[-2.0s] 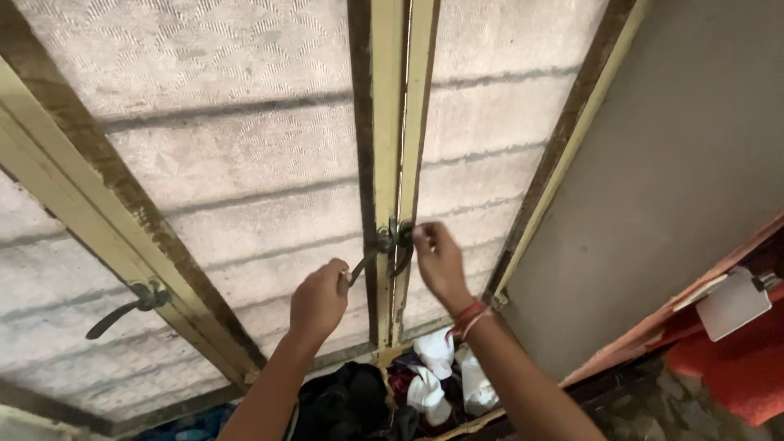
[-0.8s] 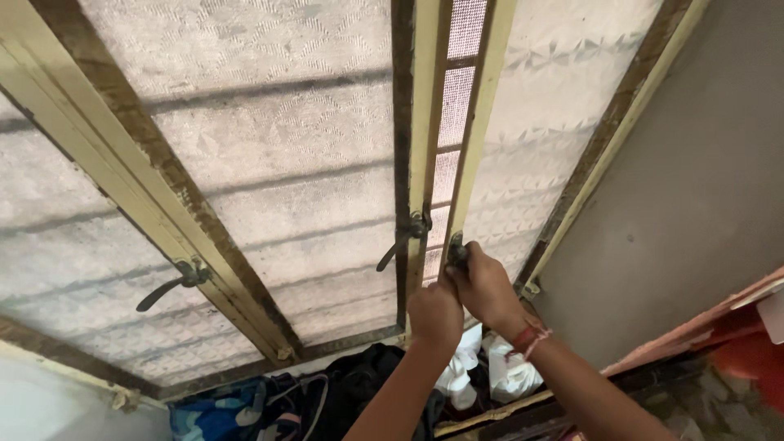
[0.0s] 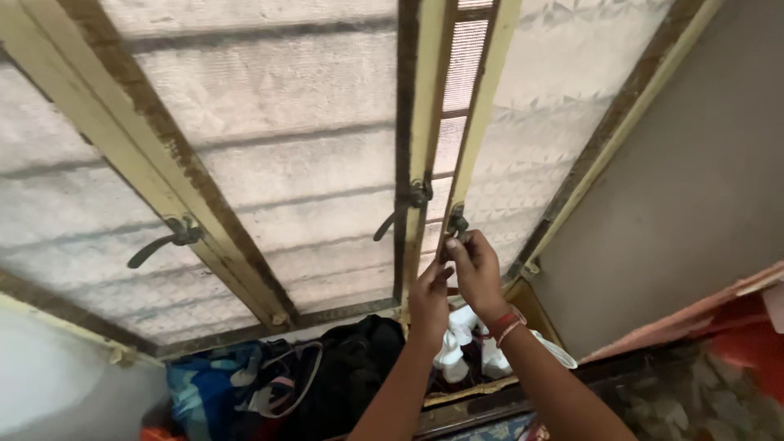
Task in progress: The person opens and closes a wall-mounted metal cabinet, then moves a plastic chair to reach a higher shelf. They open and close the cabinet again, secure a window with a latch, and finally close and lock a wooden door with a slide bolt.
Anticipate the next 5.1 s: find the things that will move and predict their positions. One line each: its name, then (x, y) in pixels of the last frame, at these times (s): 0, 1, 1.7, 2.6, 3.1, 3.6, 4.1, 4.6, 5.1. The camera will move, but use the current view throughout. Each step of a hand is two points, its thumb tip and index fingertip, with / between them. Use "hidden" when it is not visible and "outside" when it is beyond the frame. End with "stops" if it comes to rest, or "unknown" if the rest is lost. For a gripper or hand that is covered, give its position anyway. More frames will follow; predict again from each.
frosted glass window panel with yellow frame: (545, 129) (529, 99) (523, 123) (526, 94) (526, 105) stops
dark metal window latch handle: (454, 233) (463, 192) (453, 187) (465, 189) (455, 182) stops
left hand: (442, 270)/(444, 249) (428, 240)/(393, 245) (423, 229)/(375, 237) (422, 269)/(398, 271) (400, 279)/(344, 246) (297, 344)/(282, 353) (224, 392)/(274, 430) (143, 282)/(186, 336) (303, 204)/(319, 264)
right hand: (447, 239)/(451, 246) (478, 198)/(486, 190) (469, 189)/(476, 191) (490, 208)/(486, 185) (481, 223)/(477, 176) (456, 294)/(468, 287) (360, 308)/(408, 331) (226, 267)/(295, 311) (415, 208)/(444, 274)

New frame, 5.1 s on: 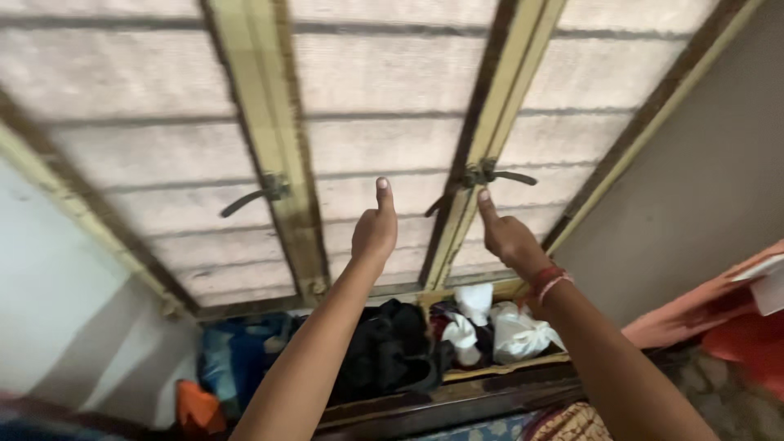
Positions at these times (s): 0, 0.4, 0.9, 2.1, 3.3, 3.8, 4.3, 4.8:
left hand: (388, 182)/(390, 237) (496, 184)/(490, 230) (630, 215)/(606, 264) outside outside outside outside outside
right hand: (485, 192)/(503, 251) (588, 194)/(590, 247) (677, 217)/(668, 241) outside outside outside outside outside

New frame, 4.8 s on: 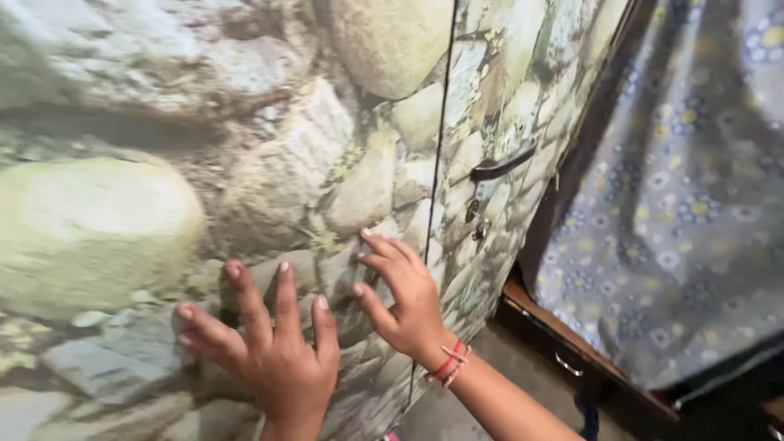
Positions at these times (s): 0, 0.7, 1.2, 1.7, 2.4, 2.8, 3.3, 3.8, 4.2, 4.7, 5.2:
left hand: (317, 299)/(283, 268) (462, 280)/(483, 303) (435, 299)/(463, 340) (562, 292)/(559, 327) (647, 308)/(642, 339) outside outside outside outside outside outside
right hand: (361, 286)/(368, 258) (530, 229)/(530, 274) (515, 228)/(526, 282) (638, 278)/(634, 323) (735, 311)/(713, 341) outside outside outside outside outside outside

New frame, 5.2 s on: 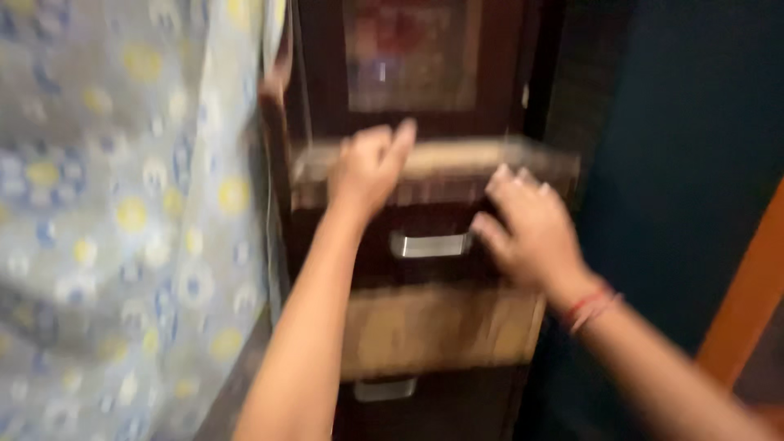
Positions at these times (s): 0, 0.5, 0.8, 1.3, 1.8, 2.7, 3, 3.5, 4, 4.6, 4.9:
left hand: (401, 130)/(386, 162) (366, 375)/(395, 427) (374, 436)/outside outside outside (410, 231)/(387, 207) (394, 186)/(369, 174) (385, 172)/(367, 152) (368, 172)/(343, 162) (374, 172)/(347, 186) (377, 175)/(348, 179)
right hand: (478, 223)/(493, 184) (521, 374)/outside (531, 431)/outside outside outside (400, 242)/(418, 188) (407, 195)/(415, 166) (403, 166)/(410, 166) (370, 174)/(371, 147) (369, 192)/(374, 161) (368, 167)/(378, 156)

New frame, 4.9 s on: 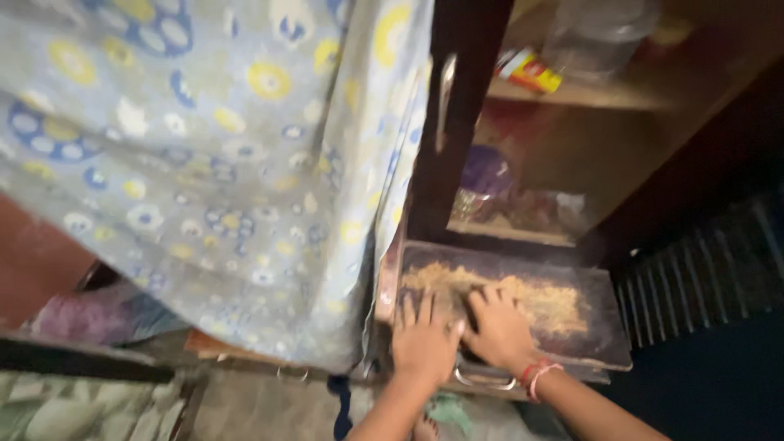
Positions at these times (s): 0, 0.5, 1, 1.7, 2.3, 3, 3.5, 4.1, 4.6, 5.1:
left hand: (461, 327)/(437, 295) (394, 294)/(375, 257) (390, 307)/(369, 279) outside outside outside outside unknown
right hand: (455, 322)/(465, 291) (383, 256)/(387, 225) (372, 288)/(380, 273) (371, 317)/(377, 297) (381, 421)/(365, 380) outside outside outside outside outside

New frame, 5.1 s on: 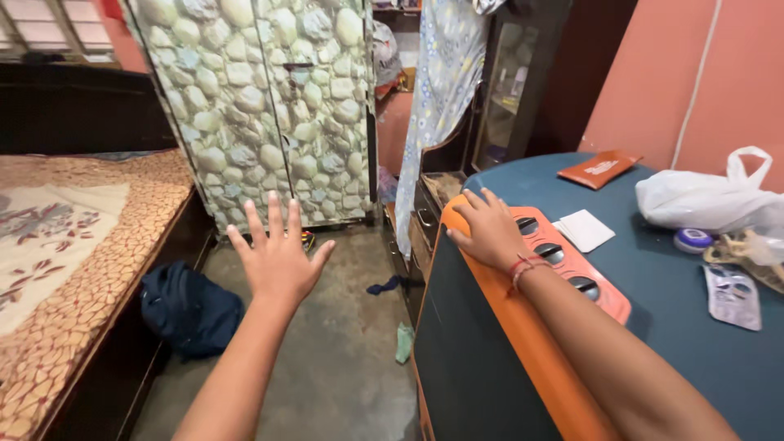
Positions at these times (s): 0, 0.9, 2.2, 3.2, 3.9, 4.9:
left hand: (329, 245)/(290, 202) outside outside outside outside outside
right hand: (449, 232)/(456, 206) (473, 360)/(480, 314) unknown

